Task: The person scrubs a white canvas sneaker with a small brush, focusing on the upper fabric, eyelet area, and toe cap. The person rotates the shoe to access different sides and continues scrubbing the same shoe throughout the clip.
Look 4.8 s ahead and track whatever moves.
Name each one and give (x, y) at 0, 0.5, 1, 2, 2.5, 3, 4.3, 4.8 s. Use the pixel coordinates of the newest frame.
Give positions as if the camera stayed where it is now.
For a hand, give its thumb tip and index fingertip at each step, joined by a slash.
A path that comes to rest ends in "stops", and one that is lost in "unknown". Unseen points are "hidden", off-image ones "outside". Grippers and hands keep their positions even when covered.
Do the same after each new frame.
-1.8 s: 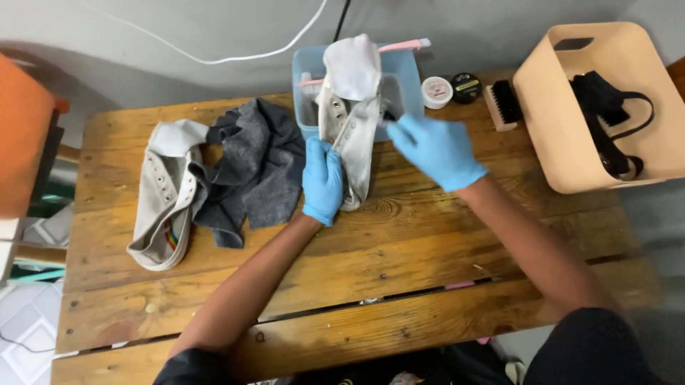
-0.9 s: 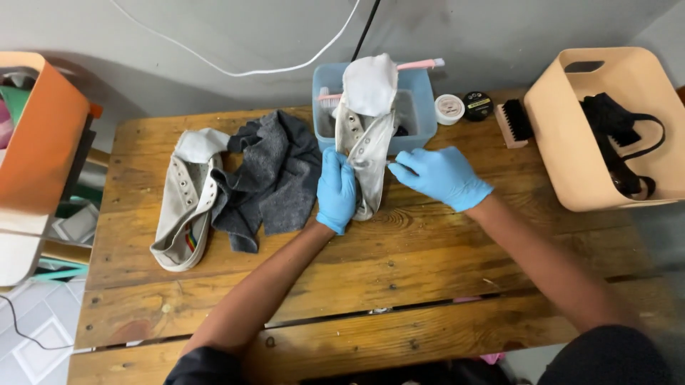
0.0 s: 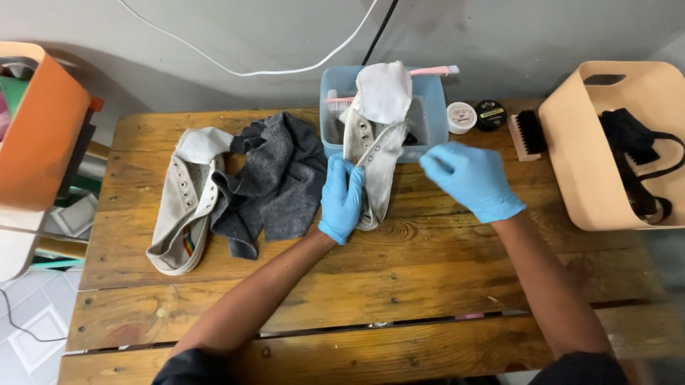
clear grey toothbrush: (415, 155) (410, 148) (401, 168) (422, 134) (422, 145) (395, 169) (408, 163) (430, 138)
right hand: (427, 156)/(431, 161) (425, 151)/(431, 154) (414, 173)/(420, 173) (440, 143)/(444, 148) (432, 150)/(439, 159) (410, 172)/(421, 182) (423, 161)/(433, 172) (449, 146)/(445, 155)

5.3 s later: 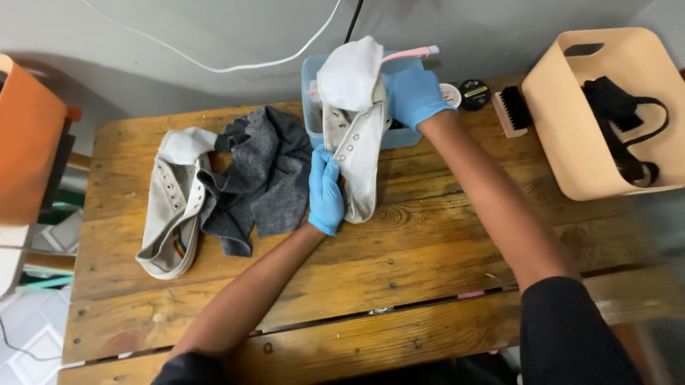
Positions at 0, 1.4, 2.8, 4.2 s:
clear grey toothbrush: hidden (391, 171) (392, 147) (395, 150)
left hand: (332, 159)/(336, 168) (337, 157)/(341, 168) (349, 154)/(345, 162) (344, 159)/(340, 167)
right hand: (396, 89)/(390, 85) (405, 165)/(412, 168) (402, 148)/(406, 153) (411, 154)/(421, 160)

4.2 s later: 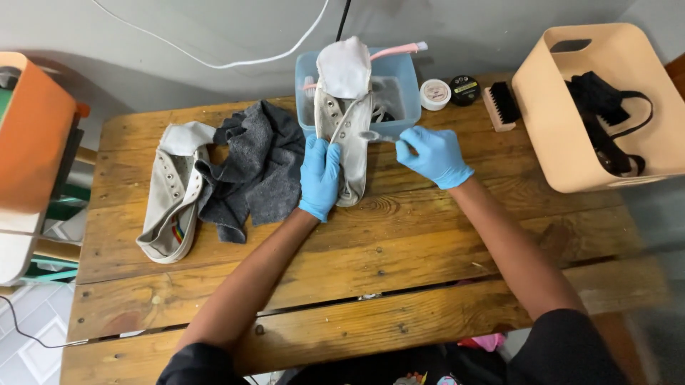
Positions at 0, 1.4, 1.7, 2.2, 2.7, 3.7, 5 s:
white canvas sneaker: (344, 120) (344, 130) (357, 97) (453, 102) (441, 110) (442, 119) (446, 110)
clear grey toothbrush: (385, 138) (393, 130) (482, 88) (453, 136) (447, 126) (471, 94) (462, 116)
left hand: (336, 146)/(332, 154) (364, 189)/(353, 191) (372, 162)/(354, 131) (440, 140)/(414, 118) (428, 147)/(412, 126) (413, 163)/(400, 138) (414, 156)/(380, 154)
right hand: (400, 142)/(410, 148) (409, 141)/(410, 143) (506, 111)/(489, 125) (481, 142)/(478, 143) (466, 136)/(465, 147) (488, 107)/(490, 112) (483, 130)/(484, 154)

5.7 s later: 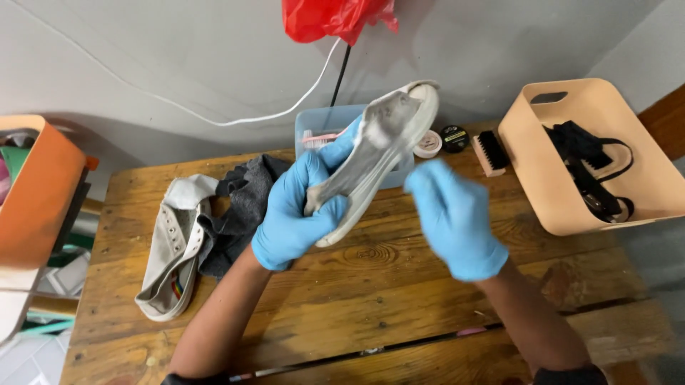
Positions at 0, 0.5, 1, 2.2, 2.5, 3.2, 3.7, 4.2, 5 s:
white canvas sneaker: (372, 160) (386, 142) (394, 134) (434, 126) (407, 130) (374, 166) (371, 162) (369, 159) (410, 136)
clear grey toothbrush: (400, 152) (423, 128) (451, 149) (480, 105) (443, 110) (397, 142) (411, 155) (411, 148) (488, 110)
left hand: (355, 200)/(332, 202) (359, 232)/(322, 232) (394, 270)/(431, 224) (393, 196)/(384, 175) (396, 191)/(393, 168) (352, 144)/(352, 153) (342, 139)/(341, 148) (335, 140)/(337, 146) (369, 191)/(379, 161)
right hand: (418, 171)/(413, 192) (445, 147)/(434, 171) (475, 167)/(460, 185) (438, 143)/(447, 153) (415, 152)/(416, 164) (414, 158)/(416, 167) (412, 157)/(426, 161) (420, 151)/(436, 165) (433, 130)/(442, 154)

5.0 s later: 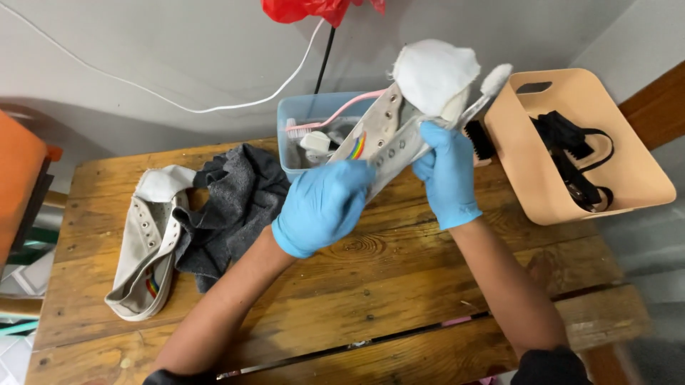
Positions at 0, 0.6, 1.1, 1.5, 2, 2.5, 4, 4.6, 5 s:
white canvas sneaker: (398, 130) (390, 152) (349, 121) (342, 129) (331, 158) (328, 157) (332, 158) (327, 158) (312, 153)
clear grey toothbrush: (477, 104) (482, 105) (378, 161) (386, 140) (368, 162) (370, 168) (352, 211) (357, 210) (373, 115)
left hand: (357, 187)/(367, 157) (367, 171)/(364, 173) (328, 142)/(321, 158) (315, 162)/(314, 168) (315, 187)/(314, 195) (312, 183)/(312, 194) (312, 184)/(317, 192) (312, 184)/(311, 191) (304, 176)/(304, 185)
right hand: (421, 124)/(430, 148) (429, 129)/(419, 115) (391, 168)/(387, 161) (401, 152)/(400, 150) (383, 170)/(386, 171) (384, 170)/(386, 172) (367, 205)/(376, 211) (379, 212)/(377, 208) (388, 127)/(389, 119)

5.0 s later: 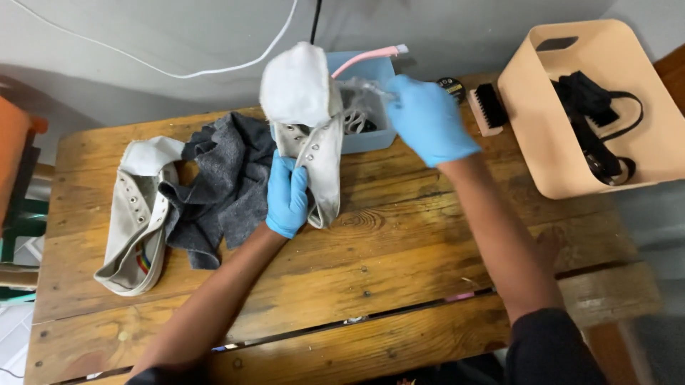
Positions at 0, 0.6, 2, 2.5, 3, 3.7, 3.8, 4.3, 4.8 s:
white canvas sneaker: (307, 134) (324, 135) stops
clear grey toothbrush: (375, 90) (378, 92) (354, 205) (356, 173) (375, 125) (367, 155) (375, 124) (363, 147) (357, 174)
left hand: (299, 159)/(300, 168) (306, 161)/(304, 176) (307, 162)/(312, 172) (310, 161)/(313, 171) (316, 162)/(315, 169) (312, 162)/(315, 168) stops
right hand: (391, 103)/(392, 94) (391, 90)/(395, 91) (372, 193)/(381, 203) (372, 170)/(373, 174) (390, 127)/(395, 131) (374, 152)/(394, 165) (395, 124)/(398, 131) (372, 149)/(385, 156) (378, 167)/(387, 177)

